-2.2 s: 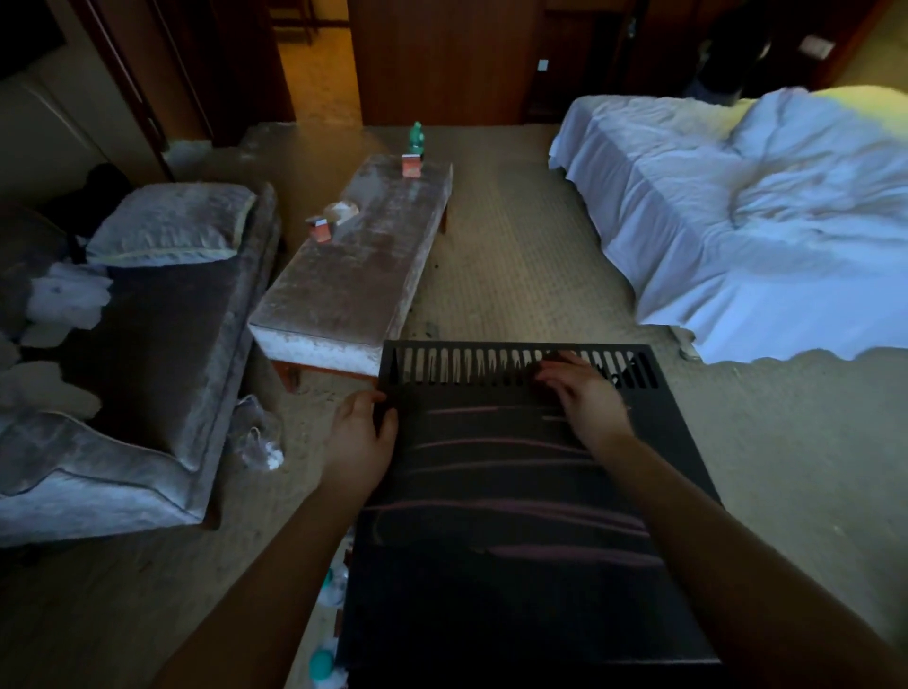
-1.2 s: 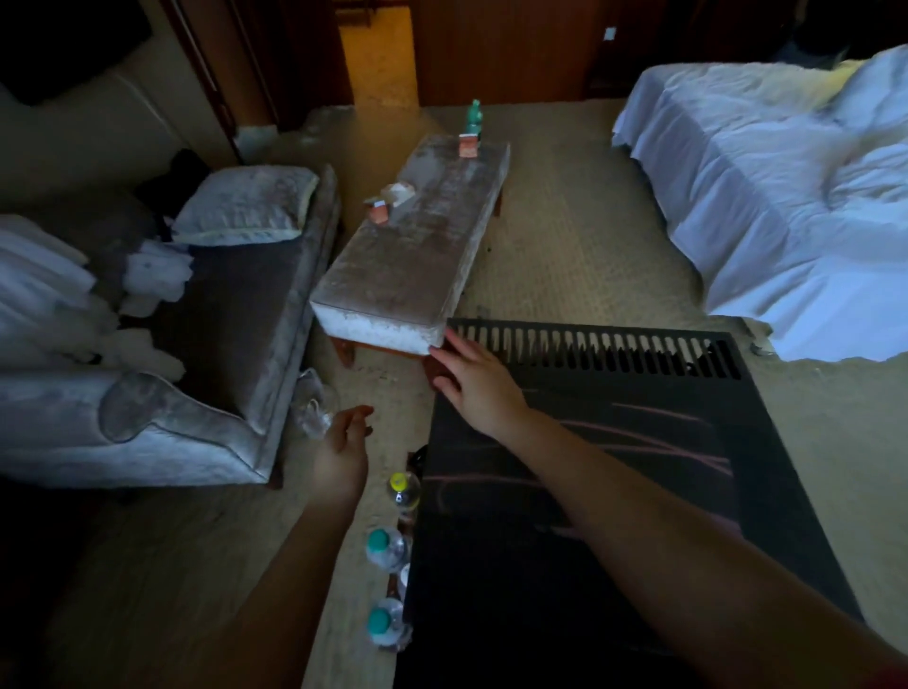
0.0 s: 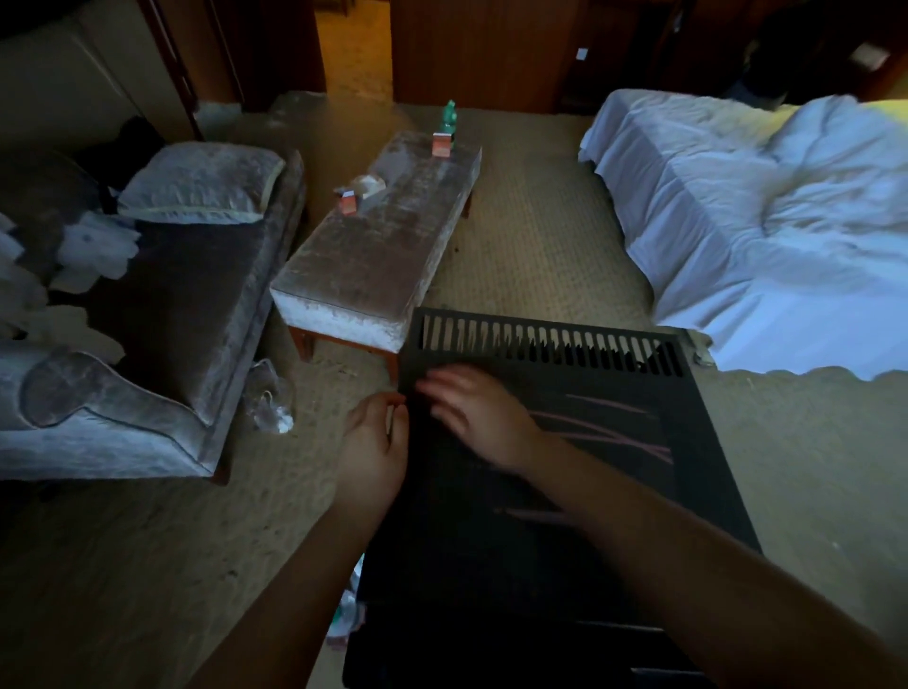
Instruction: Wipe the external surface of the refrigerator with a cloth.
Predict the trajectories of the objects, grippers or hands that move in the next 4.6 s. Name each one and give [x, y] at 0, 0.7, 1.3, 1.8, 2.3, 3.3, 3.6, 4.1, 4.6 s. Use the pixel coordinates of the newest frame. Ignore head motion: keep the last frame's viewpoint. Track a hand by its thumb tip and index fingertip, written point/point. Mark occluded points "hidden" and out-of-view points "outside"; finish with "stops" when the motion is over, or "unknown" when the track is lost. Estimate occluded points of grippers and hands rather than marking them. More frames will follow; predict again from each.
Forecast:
small dark red cloth: [428, 393] [656, 392] [580, 387] [632, 421] [688, 458] [622, 471] [696, 530] [636, 517] [561, 528]
left hand: [396, 408]/[401, 403] [432, 401]/[428, 381] [420, 406]/[416, 387] [421, 398]/[416, 376] [457, 416]/[454, 399] [470, 481]/[463, 457] [470, 482]/[462, 459] [463, 472]/[461, 451] [412, 496]/[422, 477]
right hand: [437, 409]/[430, 390] [656, 399]/[655, 379] [580, 403]/[577, 374] [476, 420]/[468, 393] [689, 471]/[693, 443] [626, 484]/[620, 451] [703, 545]/[697, 509] [638, 534]/[633, 490] [555, 557]/[550, 518]

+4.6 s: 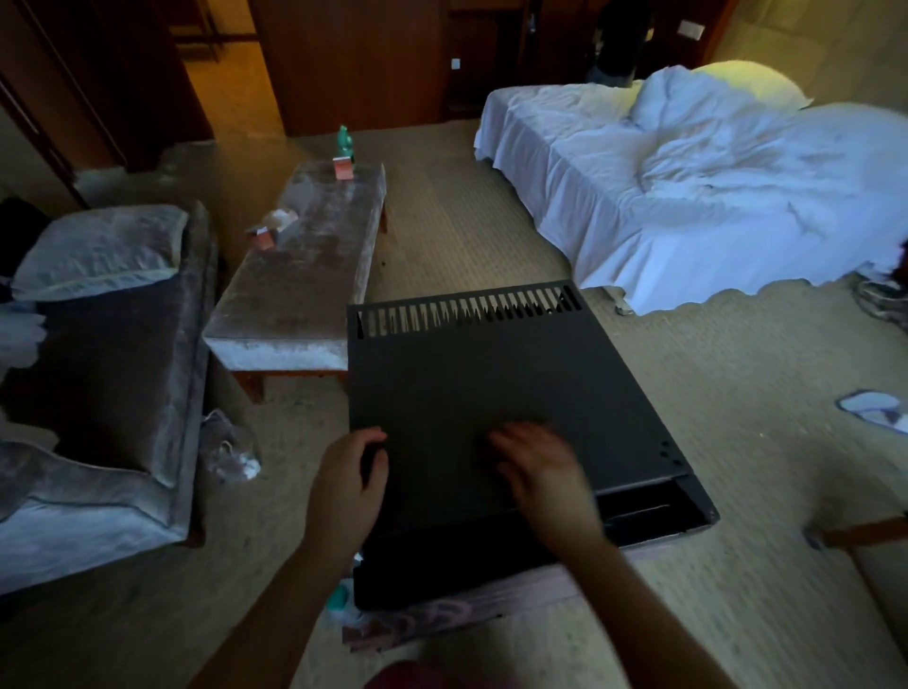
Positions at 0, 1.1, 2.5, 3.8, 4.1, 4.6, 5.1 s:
small dark red cloth: [505, 443] [343, 456] hidden [639, 434] [698, 423] [694, 469] [648, 397]
left hand: [378, 452]/[384, 435] [279, 445]/[292, 437] [563, 400]/[543, 382] [641, 450]/[604, 455] [695, 494]/[651, 491] [764, 520]/[673, 511] [718, 505]/[671, 524]
right hand: [505, 466]/[495, 439] [349, 469]/[335, 447] [584, 342]/[573, 323] [657, 448]/[636, 445] [712, 421]/[680, 422] [697, 491]/[693, 472] [647, 406]/[645, 394]

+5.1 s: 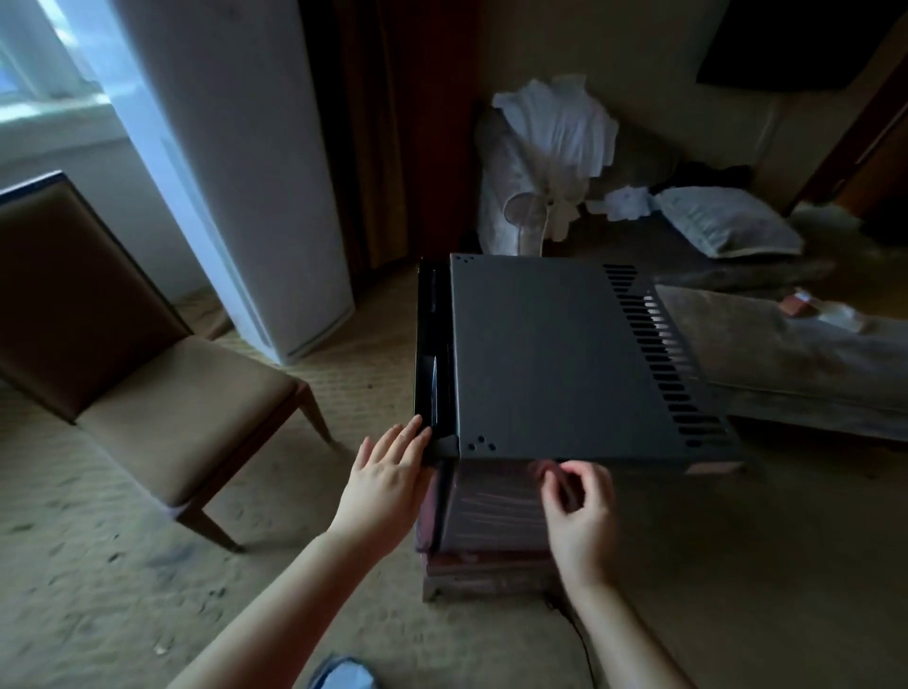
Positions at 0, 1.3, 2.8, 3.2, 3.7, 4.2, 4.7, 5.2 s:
small dark red cloth: [559, 482] [633, 457] [665, 457] [656, 448] [654, 452] [629, 484] [665, 470] [700, 472]
left hand: [429, 466]/[425, 433] [521, 459]/[516, 436] [494, 479]/[473, 445] [483, 455]/[480, 432] [477, 463]/[482, 442] [476, 461]/[479, 441] [498, 458]/[486, 445] [614, 460]/[594, 444]
right hand: [549, 480]/[560, 473] [632, 488]/[635, 433] [671, 476]/[671, 432] [651, 451]/[665, 429] [648, 455]/[663, 439] [619, 486]/[642, 463] [658, 474]/[688, 452] [690, 472]/[717, 458]

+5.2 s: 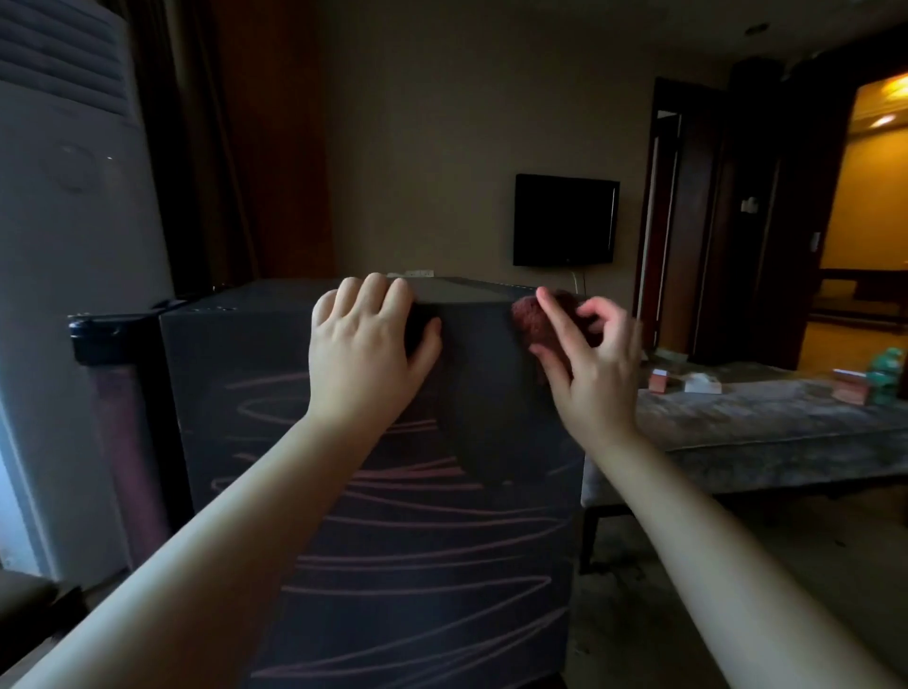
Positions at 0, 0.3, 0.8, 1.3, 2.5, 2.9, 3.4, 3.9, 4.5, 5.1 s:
small dark red cloth: [549, 325] [548, 494] [527, 419] [454, 313] [335, 349] [287, 445] [258, 508] [193, 524] [179, 509] [186, 521]
left hand: [426, 315]/[397, 309] [424, 314]/[391, 315] [415, 324]/[401, 307] [183, 317]/[179, 309] [174, 333]/[181, 307] [157, 363]/[186, 285] [147, 363]/[163, 295] [146, 350]/[162, 300] [131, 331]/[161, 299] [128, 324]/[162, 302]
right hand: [541, 336]/[552, 286] [554, 510]/[550, 467] [536, 442]/[524, 410] [466, 334]/[460, 295] [335, 377]/[326, 335] [306, 455]/[264, 439] [261, 538]/[229, 541] [226, 528]/[182, 515] [196, 519]/[184, 522] [206, 523]/[193, 517]

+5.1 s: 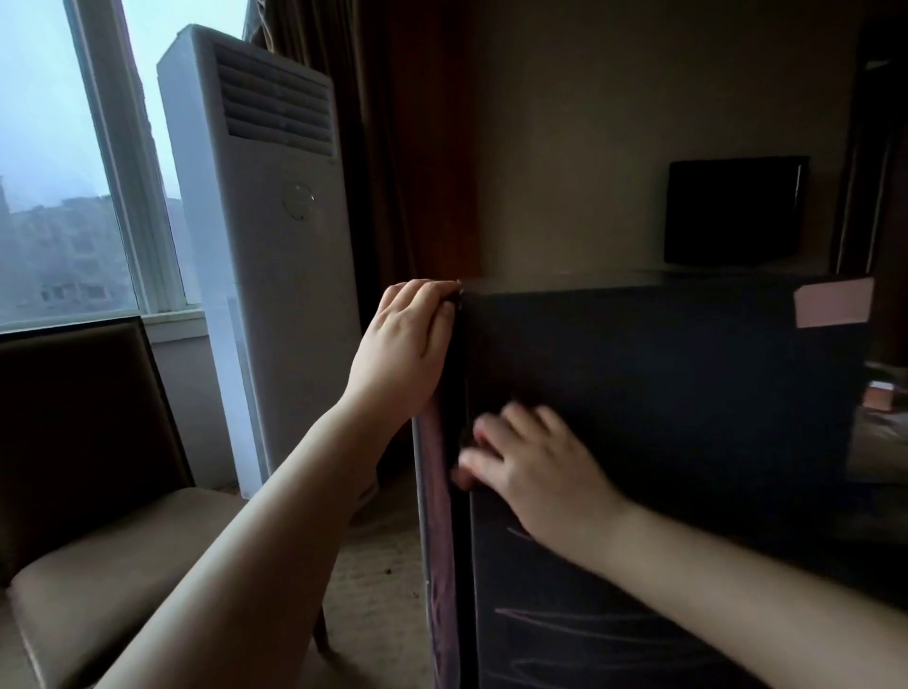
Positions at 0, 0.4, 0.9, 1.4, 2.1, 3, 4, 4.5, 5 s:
small dark red cloth: [471, 462] [534, 363] [527, 513] [514, 548] [571, 361] [534, 381] [617, 567] [687, 506] [741, 446]
left hand: [445, 300]/[454, 285] [466, 318]/[450, 281] [470, 323]/[450, 287] [472, 357]/[451, 296] [493, 453]/[478, 387] [413, 300]/[418, 289] [571, 469]/[595, 412] [572, 471]/[597, 415] [647, 486]/[674, 432]
right hand: [493, 464]/[469, 461] [543, 372]/[523, 338] [548, 522]/[506, 508] [524, 560]/[494, 537] [577, 357]/[576, 320] [551, 376]/[531, 359] [629, 583]/[600, 572] [702, 520]/[668, 500] [780, 461]/[743, 430]

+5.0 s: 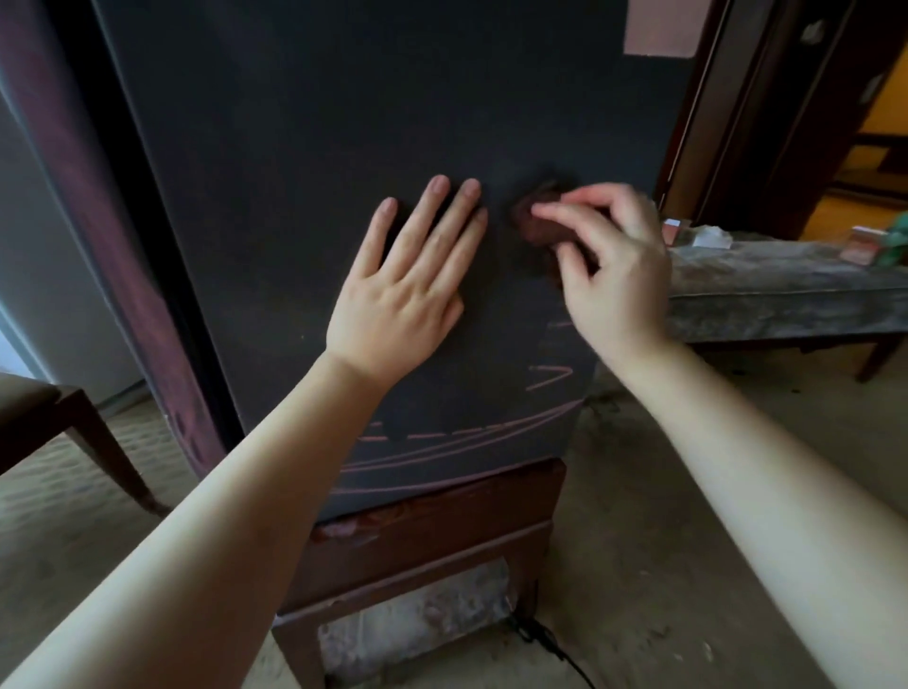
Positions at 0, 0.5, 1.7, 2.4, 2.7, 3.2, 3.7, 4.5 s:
small dark red cloth: [546, 222] [557, 280] [550, 449] [527, 472] [510, 352] [486, 397] [441, 494] [374, 420]
left hand: [443, 273]/[474, 200] [444, 272]/[475, 200] [443, 280]/[471, 213] [356, 281]/[345, 198] [344, 285]/[343, 210] [328, 282]/[332, 216] [263, 251]/[259, 163] [175, 346]/[152, 271]
right hand: [580, 236]/[550, 201] [587, 296]/[556, 272] [559, 446]/[544, 432] [540, 487]/[516, 468] [532, 357]/[512, 335] [503, 404]/[484, 381] [457, 502]/[433, 492] [387, 422]/[365, 405]

